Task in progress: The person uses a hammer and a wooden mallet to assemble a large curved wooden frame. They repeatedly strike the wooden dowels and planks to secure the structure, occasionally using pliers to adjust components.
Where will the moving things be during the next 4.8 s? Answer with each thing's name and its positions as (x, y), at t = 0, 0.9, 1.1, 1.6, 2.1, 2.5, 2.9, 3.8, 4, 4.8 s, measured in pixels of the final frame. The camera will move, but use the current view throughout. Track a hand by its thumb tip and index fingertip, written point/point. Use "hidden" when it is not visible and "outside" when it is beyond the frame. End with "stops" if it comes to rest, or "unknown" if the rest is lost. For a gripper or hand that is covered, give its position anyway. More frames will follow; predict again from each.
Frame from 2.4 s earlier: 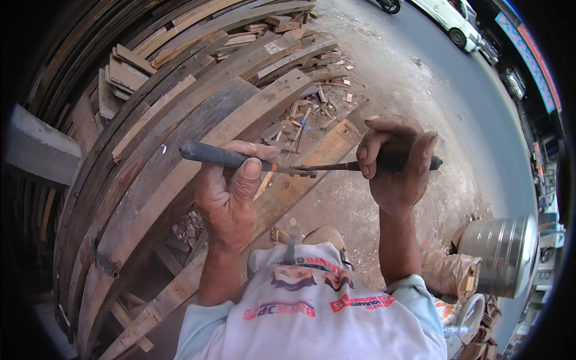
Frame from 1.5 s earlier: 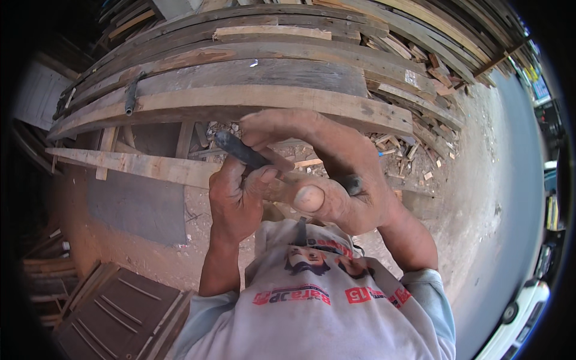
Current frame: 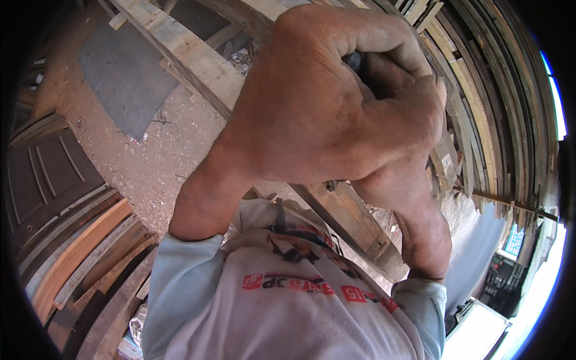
black-handled pincer pliers: (331, 184) (397, 201) (383, 207) (353, 217) (335, 207) (319, 192) (322, 155) (315, 142) (312, 129) (325, 228)
left hand: (435, 101)/(399, 48) (439, 120)/(390, 22) (501, 217)/(465, 81) (487, 234)/(461, 119) (455, 177)/(429, 134) (441, 143)/(418, 128) (383, 45)/(374, 35) (317, 25)/(308, 37) (253, 31)/(242, 24) (285, 229)/(282, 226)
right hand: (335, 119)/(331, 71) (430, 144)/(385, 110) (493, 183)/(456, 131) (453, 163)/(422, 117) (359, 171)/(380, 125) (339, 136)/(344, 110) (295, 80)/(293, 74) (269, 61)/(272, 73) (263, 46)/(266, 68) (422, 157)/(345, 144)

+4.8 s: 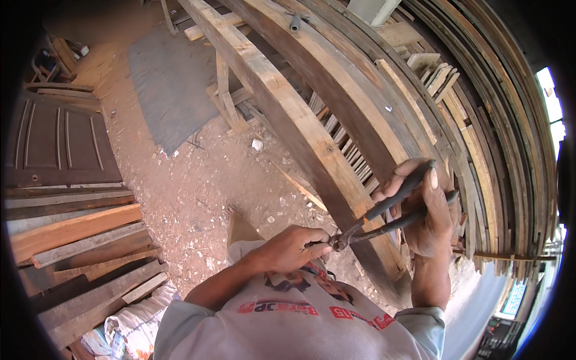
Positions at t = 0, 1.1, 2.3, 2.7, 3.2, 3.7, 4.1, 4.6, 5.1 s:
black-handled pincer pliers: (385, 217) (278, 69) outside outside outside (222, 5) outside outside outside
left hand: (327, 247)/(322, 247) (186, 112)/(186, 114) (193, 18)/(197, 15) (206, 13)/outside (202, 8)/outside outside (203, 13)/(223, 6) (158, 44)/(166, 42) (153, 28)/(158, 29)
right hand: (438, 170)/(400, 168) (318, 44)/(303, 41) outside outside outside outside outside outside outside

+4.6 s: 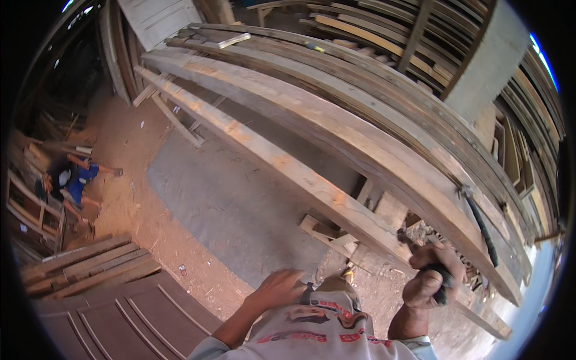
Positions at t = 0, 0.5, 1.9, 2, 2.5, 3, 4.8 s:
black-handled pincer pliers: (418, 249) (379, 208) (199, 75) (206, 64) (261, 43) stops
wooden-handled chisel: hidden hidden hidden hidden (184, 36) (184, 36) (154, 29)
left hand: (305, 289)/(304, 271) (264, 261)/(263, 248) (184, 231)/(185, 234) (176, 216)/(179, 218) (155, 172)/(157, 175) (140, 91)/(141, 93) (142, 27)/(149, 22)
right hand: (431, 272)/(437, 240) (395, 182)/(385, 183) (181, 56)/(191, 60) (187, 48)/(198, 51) (246, 45)/(253, 38) (236, 64)/(244, 58) (216, 63)/(223, 64)

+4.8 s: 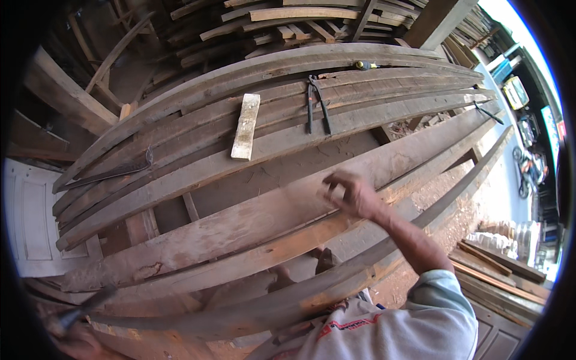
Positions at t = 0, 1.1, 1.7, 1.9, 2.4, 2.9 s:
wooden-handled chisel: (76, 315) (311, 355) (352, 340) (374, 329) (409, 304) (419, 269)
yellow and black screwdriver: (364, 66) (368, 84) (416, 135) (411, 104) (403, 94) (412, 98)
right hand: (324, 193)/(327, 182) (372, 90)/(370, 76) (425, 134)/(421, 128) (415, 110)/(417, 104) (402, 104)/(404, 89) (509, 280)/(501, 285)

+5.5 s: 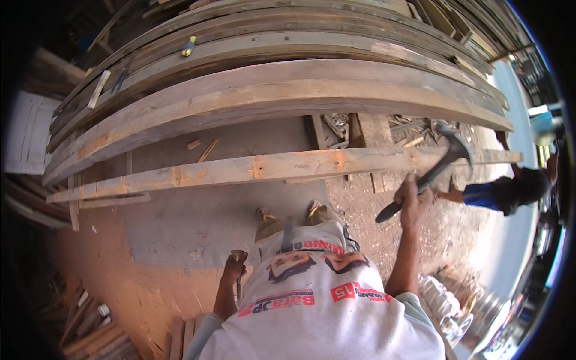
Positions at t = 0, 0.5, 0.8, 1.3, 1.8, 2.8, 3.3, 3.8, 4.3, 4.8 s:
claw hammer with black wrapped handle: (432, 174) (375, 195) (379, 188) (386, 206) (450, 220) (482, 247) (440, 201) (441, 215) (427, 228) (415, 219)
wooden-handled chisel: (239, 268) (219, 245) (243, 233) hidden hidden hidden (285, 136) (364, 103) (342, 90) (365, 93)
left hand: (245, 252)/(242, 257) (233, 230)/(227, 231) (258, 225)/(249, 219) (260, 229)/(254, 226) (262, 220)/(256, 219) (249, 225)/(245, 224) (305, 133)/(293, 113) (391, 106)/(375, 98) (342, 84)/(354, 77) (388, 109)/(377, 94)
right hand: (409, 175)/(405, 186) (361, 209)/(365, 217) (367, 199)/(368, 206) (379, 214)/(378, 217) (436, 209)/(426, 218) (435, 345)/(449, 244) (432, 208)/(421, 197) (428, 228)/(418, 216) (411, 240)/(403, 228) (398, 232)/(393, 223)

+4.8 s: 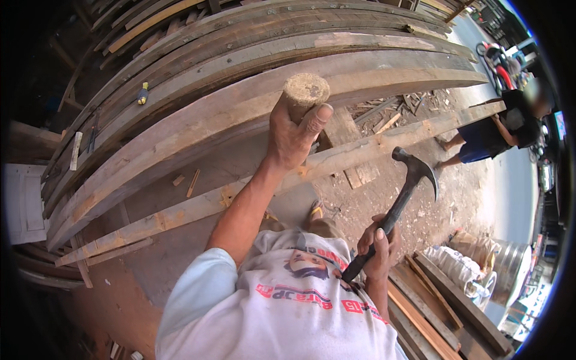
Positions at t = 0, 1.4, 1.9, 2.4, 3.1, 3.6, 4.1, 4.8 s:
claw hammer with black wrapped handle: (396, 210) (407, 177) (446, 153) (508, 131) (388, 115) (391, 121) (380, 129) (382, 127)
wooden-handled chisel: (302, 103) (311, 108) (333, 112) (337, 102) (335, 101) (333, 101) (324, 100) (256, 152)
left hand: (327, 113)/(319, 97) (341, 115)/(323, 101) (358, 124)/(344, 100) (359, 117)/(345, 93) (361, 115)/(344, 91) (358, 114)/(343, 94) (359, 102)/(336, 88) (259, 152)/(241, 118)
right hand: (380, 229)/(376, 218) (394, 191)/(396, 185) (445, 152)/(448, 149) (525, 109)/(518, 109) (417, 128)/(424, 127) (410, 121)/(415, 120) (373, 130)/(376, 132) (374, 126)/(377, 129)

